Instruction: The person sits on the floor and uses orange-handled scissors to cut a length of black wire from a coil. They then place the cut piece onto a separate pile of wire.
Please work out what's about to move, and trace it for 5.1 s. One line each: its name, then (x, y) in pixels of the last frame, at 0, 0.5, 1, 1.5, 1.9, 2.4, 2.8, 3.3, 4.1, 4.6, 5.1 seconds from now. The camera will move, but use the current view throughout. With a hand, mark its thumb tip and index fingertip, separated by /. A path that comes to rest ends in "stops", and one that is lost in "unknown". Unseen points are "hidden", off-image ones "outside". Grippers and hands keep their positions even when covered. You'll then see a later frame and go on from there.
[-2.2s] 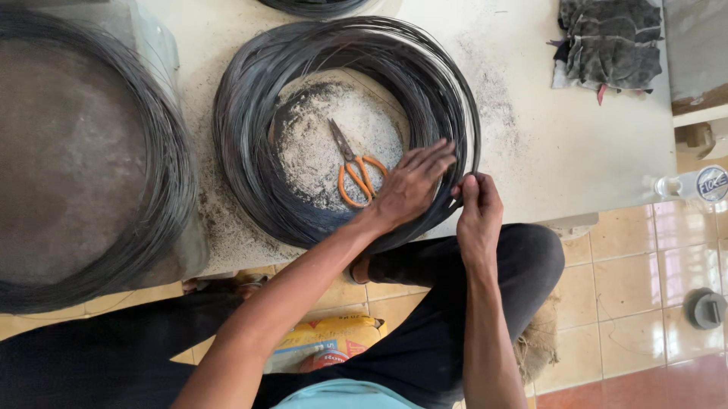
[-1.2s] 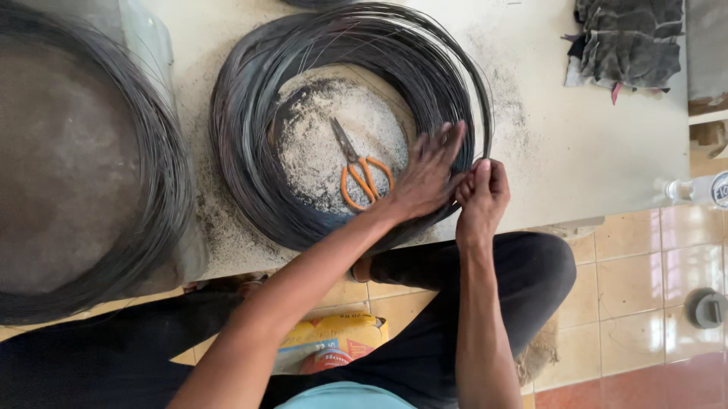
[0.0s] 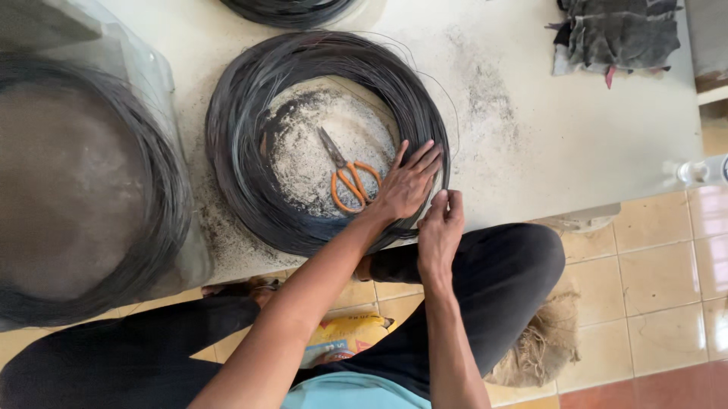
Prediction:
thin looped bundle of black wire: (444, 136) (451, 135) (449, 135) (454, 132) (451, 134) (455, 140) (447, 146) (453, 131) (447, 116) (450, 118) (443, 117)
left hand: (433, 176)/(442, 157) (441, 179)/(451, 150) (397, 220)/(405, 190) (404, 212)/(403, 184) (421, 218)/(421, 177) (427, 207)/(436, 169) (429, 203)/(437, 168) (327, 190)/(326, 177) (241, 126)/(248, 136) (250, 120)/(251, 132) (258, 148)/(269, 133)
right hand: (445, 194)/(433, 202) (450, 197)/(437, 203) (429, 212)/(407, 218) (432, 222)/(414, 236) (431, 216)/(414, 229) (430, 231)/(413, 245) (420, 244)/(403, 261) (430, 211)/(421, 230) (467, 167)/(453, 170) (251, 223)/(259, 200) (259, 195)/(259, 213)

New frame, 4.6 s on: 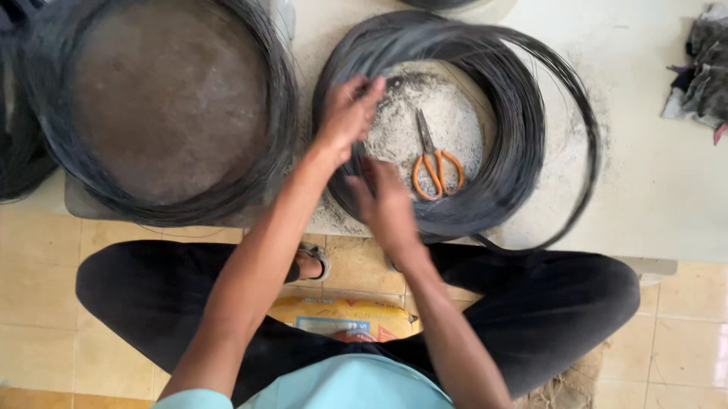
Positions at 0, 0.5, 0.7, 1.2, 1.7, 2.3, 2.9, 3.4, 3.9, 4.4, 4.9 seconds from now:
thin looped bundle of black wire: (591, 127) (579, 125) (600, 115) (570, 134) (571, 140) (597, 139) (582, 161) (576, 145) (590, 143) (590, 152) (588, 167)
left hand: (385, 82)/(378, 94) (375, 112)/(385, 102) (395, 151)/(393, 109) (384, 158)/(400, 121) (401, 181)/(410, 154) (396, 182)/(413, 165) (407, 190)/(419, 164) (407, 175)/(418, 152) (408, 171)/(424, 151) (408, 175)/(425, 154) (360, 184)/(366, 156)
right hand: (350, 181)/(362, 161) (362, 157)/(353, 175) (349, 159)/(345, 175) (351, 188)/(351, 210) (344, 228)/(363, 216) (354, 220)/(363, 230) (375, 226)/(377, 237) (358, 195)/(371, 195) (367, 192)/(372, 204) (367, 198)/(371, 212) (434, 237)/(448, 219)

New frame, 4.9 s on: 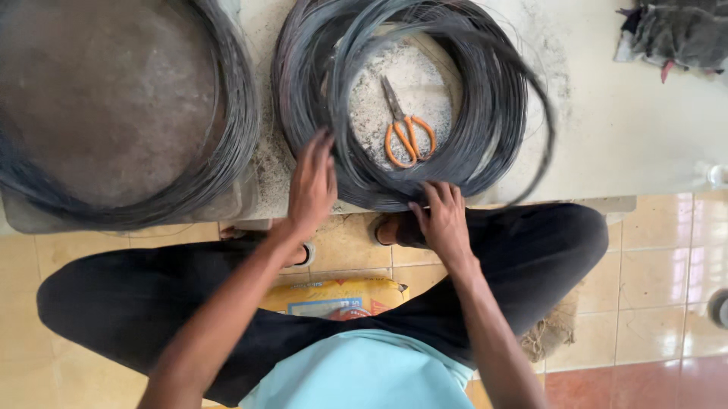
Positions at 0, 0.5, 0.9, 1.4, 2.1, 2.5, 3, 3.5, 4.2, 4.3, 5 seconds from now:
left hand: (329, 160)/(332, 129) (380, 193)/(388, 177) (397, 176)/(397, 180) (393, 178)/(392, 174) (394, 179)/(407, 159) (373, 184)/(365, 177) (381, 141)/(381, 148) (410, 154)/(395, 139) (429, 157)/(396, 135) (428, 169)/(395, 145) (423, 176)/(423, 168)
right hand: (410, 204)/(422, 184) (418, 203)/(419, 188) (420, 198)/(421, 190) (421, 197)/(423, 189) (447, 212)/(459, 203) (457, 204)/(465, 208) (487, 183)/(492, 184) (488, 176)/(495, 174) (486, 176)/(493, 177) (479, 181)/(486, 183) (457, 189)/(468, 195)

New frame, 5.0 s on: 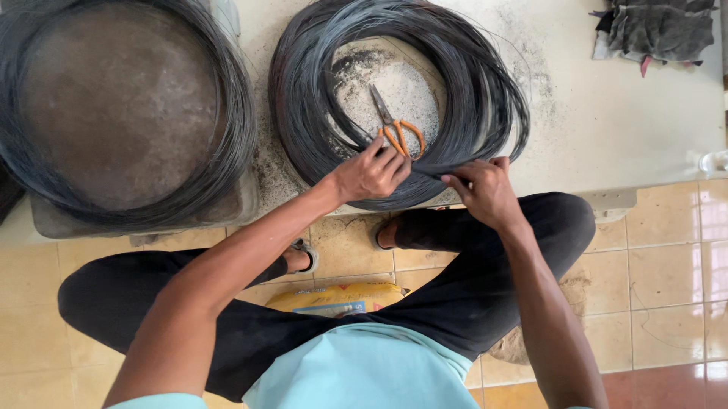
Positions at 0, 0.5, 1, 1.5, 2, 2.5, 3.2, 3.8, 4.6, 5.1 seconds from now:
thin looped bundle of black wire: (512, 100) (503, 104) (499, 99) (502, 91) (516, 59) (515, 38) (482, 65) (484, 82) (519, 119) (543, 116)
left hand: (406, 166)/(407, 159) (401, 175)/(401, 168) (390, 158)/(392, 148) (325, 69)/(320, 70) (319, 70)/(313, 69) (316, 83)/(315, 80) (317, 64)/(321, 65) (317, 73)/(323, 72) (399, 145)/(398, 142) (390, 129)/(398, 126)
right hand: (440, 177)/(451, 183) (428, 188)/(436, 190) (434, 188)/(440, 185) (499, 125)/(513, 126) (476, 89)/(478, 72) (344, 54)/(326, 17) (354, 45)/(351, 13) (339, 156)/(347, 152) (382, 186)/(393, 173) (528, 193)/(474, 186)

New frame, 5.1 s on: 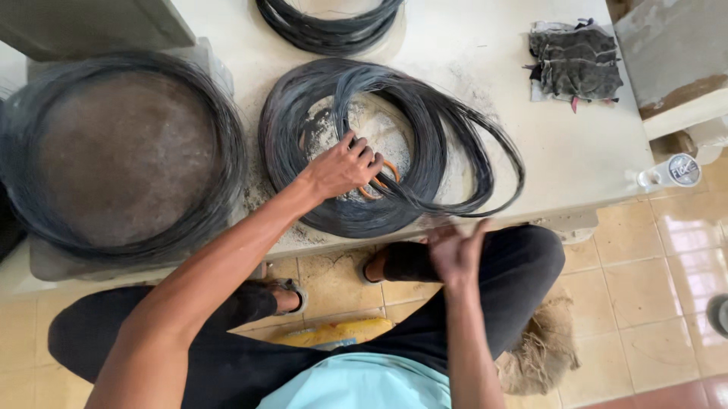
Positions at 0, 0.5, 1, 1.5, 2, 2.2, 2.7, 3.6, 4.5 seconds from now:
orange-handled scissors: (380, 173) (380, 173) (380, 173) (380, 173) (380, 173) (380, 173) (380, 173) (355, 87) (324, 54)
thin looped bundle of black wire: (491, 142) (523, 104) (549, 70) (552, 46) (508, 62) (469, 108) (448, 114) (453, 103) (449, 104)
left hand: (367, 161)/(374, 158) (377, 190)/(381, 187) (379, 223)/(380, 218) (344, 191)/(354, 194) (336, 171)/(355, 174) (338, 185)/(360, 190) (348, 193)/(350, 195) (341, 187)/(361, 194) (337, 199)/(353, 200)
right hand: (492, 209)/(446, 208) (523, 147)/(500, 163) (537, 142)/(516, 161) (534, 117)/(507, 137) (499, 115)/(480, 138) (467, 161)/(455, 171) (390, 164)/(400, 172) (351, 102)/(352, 97) (322, 69)/(330, 70)

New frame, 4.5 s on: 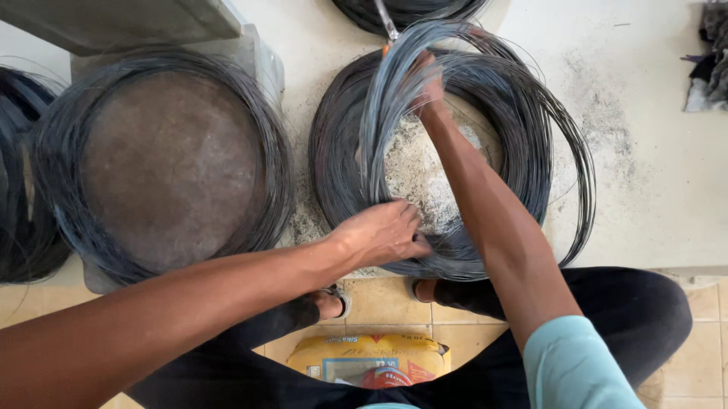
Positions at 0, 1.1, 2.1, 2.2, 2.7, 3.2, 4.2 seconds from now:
orange-handled scissors: (391, 36) (439, 138) (420, 187) (419, 186) (418, 180) stops
left hand: (392, 240)/(411, 242) (390, 177)/(394, 161) (396, 165)/(402, 161) (395, 162)/(401, 160) (394, 170)/(403, 163) (397, 174)/(402, 170) (398, 170)/(410, 162)
right hand: (386, 56)/(396, 55) (412, 144)/(413, 150) (410, 198)/(416, 219) (409, 200)/(416, 218) (414, 170)/(418, 202) (413, 168)/(407, 189) (409, 186)/(402, 201)

